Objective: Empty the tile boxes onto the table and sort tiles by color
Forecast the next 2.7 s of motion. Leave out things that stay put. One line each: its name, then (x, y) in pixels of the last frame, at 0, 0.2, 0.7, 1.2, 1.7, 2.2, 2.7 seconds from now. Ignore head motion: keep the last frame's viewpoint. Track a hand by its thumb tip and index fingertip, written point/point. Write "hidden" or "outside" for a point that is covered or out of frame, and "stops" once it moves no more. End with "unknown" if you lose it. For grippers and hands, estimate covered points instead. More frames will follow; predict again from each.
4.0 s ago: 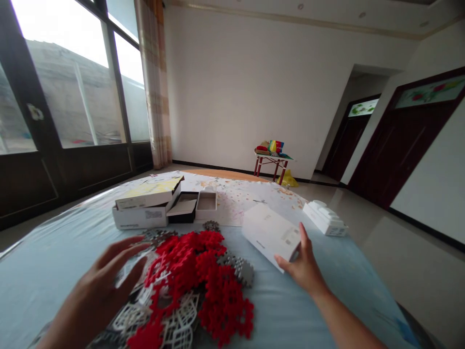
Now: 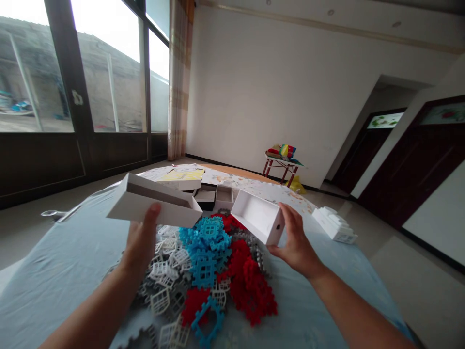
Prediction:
plain white box lid: hidden (184, 193) (250, 227) (231, 208) (143, 208) (111, 201) (87, 195)
white box with black logo: (257, 216) (261, 220) (268, 242) (251, 221) (164, 209) (117, 199) (106, 217)
right hand: (271, 241)/(280, 206) (269, 246)/(290, 213) (252, 258)/(275, 217) (232, 238)/(261, 198) (156, 236)/(174, 185) (98, 225)/(142, 188) (117, 233)/(126, 218)

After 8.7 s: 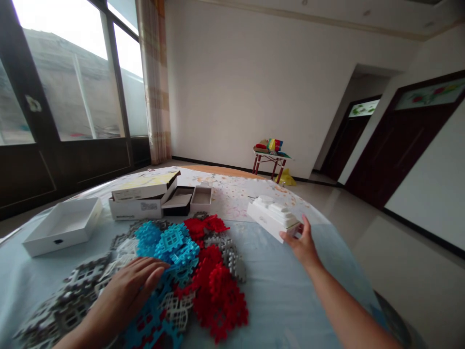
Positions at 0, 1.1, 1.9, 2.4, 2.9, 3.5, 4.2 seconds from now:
white molded plastic insert: (275, 210) (236, 239) (149, 226) (87, 217) (74, 222) (85, 223) (77, 222)
white vivo box: (272, 223) (234, 257) (240, 235) (219, 227) (201, 219) (200, 228) (168, 244)
bunch of lime green tiles: hidden hidden (241, 228) (207, 247) (194, 251) (198, 272) (198, 272)
left hand: (163, 276)/(172, 269) (218, 244)/(231, 212) unknown
right hand: (282, 231)/(303, 216) (250, 276)/(274, 234) (250, 259)/(266, 225) (221, 264)/(226, 240) (210, 250)/(210, 229) (223, 259)/(213, 245) (191, 286)/(185, 263)

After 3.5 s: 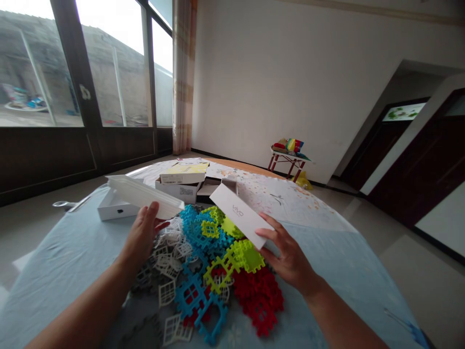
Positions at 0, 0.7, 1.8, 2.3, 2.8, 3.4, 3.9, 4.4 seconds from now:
white molded plastic insert: (146, 197) (139, 196) (210, 193) (207, 220) (186, 226) (197, 222) (259, 186) (251, 191)
white vivo box: (241, 215) (215, 225) (289, 223) (273, 210) (250, 194) stops
left hand: (158, 204)/(163, 205) (154, 204)/(161, 204) (214, 214)/(202, 188) (202, 230)/(197, 202) (187, 224)/(178, 198) (189, 226)/(180, 201) (189, 224)/(178, 198) (181, 220)/(179, 202)
right hand: (265, 245)/(258, 231) (238, 263)/(235, 242) (306, 227)/(305, 229) (275, 225)/(280, 212) (259, 201)/(259, 190) (205, 249)/(208, 238) (258, 191)/(261, 192) (264, 204)/(265, 199)

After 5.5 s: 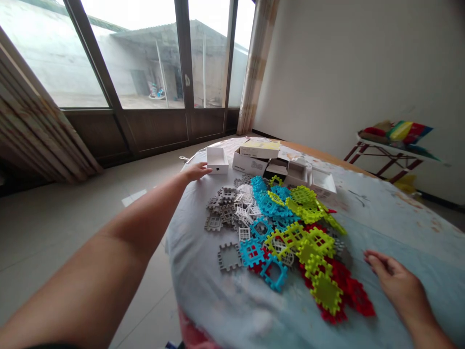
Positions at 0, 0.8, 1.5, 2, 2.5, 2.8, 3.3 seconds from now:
left hand: (210, 169)/(208, 167) (213, 174)/(209, 173) (215, 173)/(211, 173) (215, 173)/(211, 174) (215, 172)/(211, 173) (215, 171)/(210, 172) (199, 172)/(200, 175)
right hand: (370, 257)/(367, 254) (366, 255)/(360, 251) (366, 252)/(359, 249) (367, 251)/(359, 248) (368, 251)/(359, 247) (369, 252)/(359, 247) (387, 256)/(376, 251)

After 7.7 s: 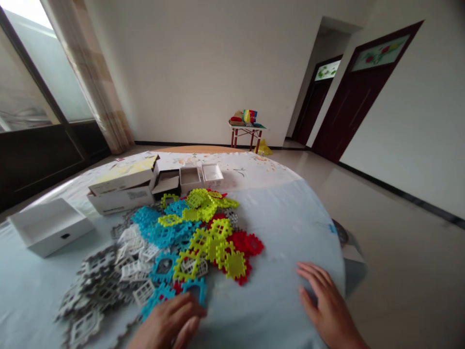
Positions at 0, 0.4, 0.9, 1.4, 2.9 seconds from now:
light blue tablecloth: (265, 267) (265, 267) (256, 294) (244, 291) (262, 278)

